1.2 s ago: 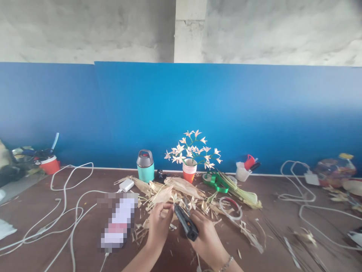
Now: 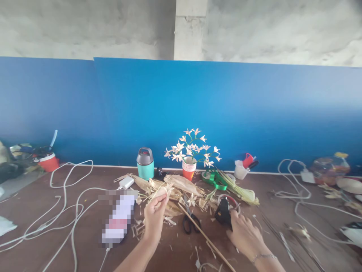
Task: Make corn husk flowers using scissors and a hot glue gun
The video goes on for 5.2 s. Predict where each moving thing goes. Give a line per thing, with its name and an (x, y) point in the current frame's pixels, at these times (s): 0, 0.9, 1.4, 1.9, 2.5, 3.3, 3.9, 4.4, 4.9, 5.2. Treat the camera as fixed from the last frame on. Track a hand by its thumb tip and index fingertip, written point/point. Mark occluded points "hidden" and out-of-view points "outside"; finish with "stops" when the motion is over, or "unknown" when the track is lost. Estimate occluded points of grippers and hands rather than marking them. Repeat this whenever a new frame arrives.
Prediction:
small corn husk flower: (167, 192) (166, 194) (170, 199) (171, 198) (171, 197) (173, 199) (173, 199) (173, 199) (172, 197) (173, 195)
left hand: (168, 198)/(167, 196) (166, 198)/(166, 199) (168, 202)/(169, 203) (169, 203)/(172, 205) (168, 202)/(170, 204) (170, 205)/(172, 206) (170, 205)/(172, 207) (170, 205)/(173, 208) (169, 202)/(170, 203) (169, 202)/(170, 203)
right hand: (233, 227)/(230, 214) (177, 211)/(172, 214) (177, 198)/(174, 199) (177, 199)/(174, 201) (179, 195)/(172, 195) (179, 197)/(174, 194) (179, 198)/(173, 196) (179, 198)/(173, 196) (179, 199)/(175, 192) (177, 192)/(179, 202)

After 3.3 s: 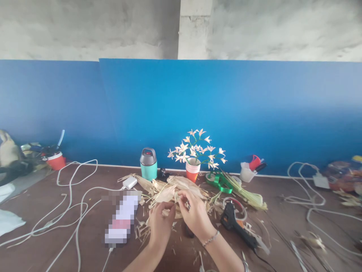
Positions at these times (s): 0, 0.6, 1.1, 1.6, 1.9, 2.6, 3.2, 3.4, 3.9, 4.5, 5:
right hand: (182, 199)/(177, 196) (183, 201)/(176, 198) (182, 200)/(177, 198) (182, 201)/(178, 194) (181, 194)/(182, 204) (182, 200)/(184, 207) (182, 202)/(180, 202) stops

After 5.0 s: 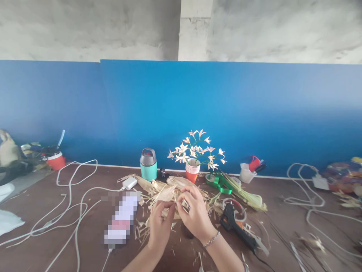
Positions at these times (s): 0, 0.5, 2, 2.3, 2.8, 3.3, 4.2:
right hand: (182, 202)/(179, 204) (183, 202)/(180, 198) (182, 198)/(185, 199) (181, 198)/(184, 199) (184, 198)/(176, 196) stops

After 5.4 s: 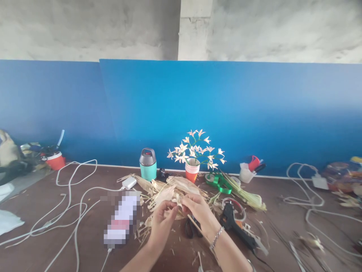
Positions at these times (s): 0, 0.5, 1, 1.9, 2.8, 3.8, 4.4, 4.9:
small corn husk flower: (178, 202) (178, 204) (176, 203) (177, 204) (177, 203) (177, 204) (176, 207) (177, 210)
right hand: (182, 201)/(184, 211) (182, 202)/(184, 213) (182, 205)/(179, 201) (183, 202)/(179, 206) (183, 195)/(183, 204) (183, 204)/(182, 212) (181, 206)/(182, 214) (184, 209)/(186, 215)

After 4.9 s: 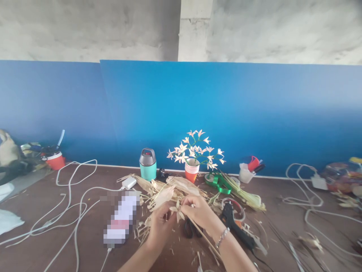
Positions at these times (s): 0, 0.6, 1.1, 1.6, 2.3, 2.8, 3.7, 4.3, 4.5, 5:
left hand: (176, 211)/(180, 213) (175, 211)/(179, 212) (175, 212)/(178, 216) (175, 214)/(181, 216) (176, 214)/(180, 216) (174, 214)/(178, 216) (176, 212)/(179, 216) (173, 213)/(177, 219) stops
right hand: (184, 209)/(186, 215) (181, 206)/(184, 215) (182, 214)/(183, 216) (183, 209)/(178, 206) (184, 210)/(181, 213) (185, 204)/(184, 208) (183, 210)/(181, 213) stops

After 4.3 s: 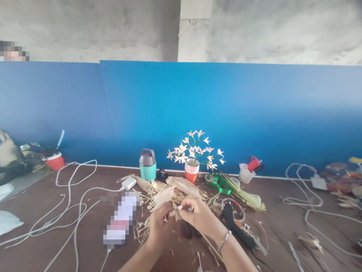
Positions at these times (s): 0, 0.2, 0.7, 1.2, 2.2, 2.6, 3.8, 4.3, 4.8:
left hand: (173, 214)/(176, 219) (173, 215)/(177, 219) (175, 216)/(178, 221) (175, 215)/(176, 222) (177, 210)/(177, 207) (176, 211)/(177, 212) (176, 212)/(173, 218) (178, 214)/(180, 216) (180, 214)/(180, 220)

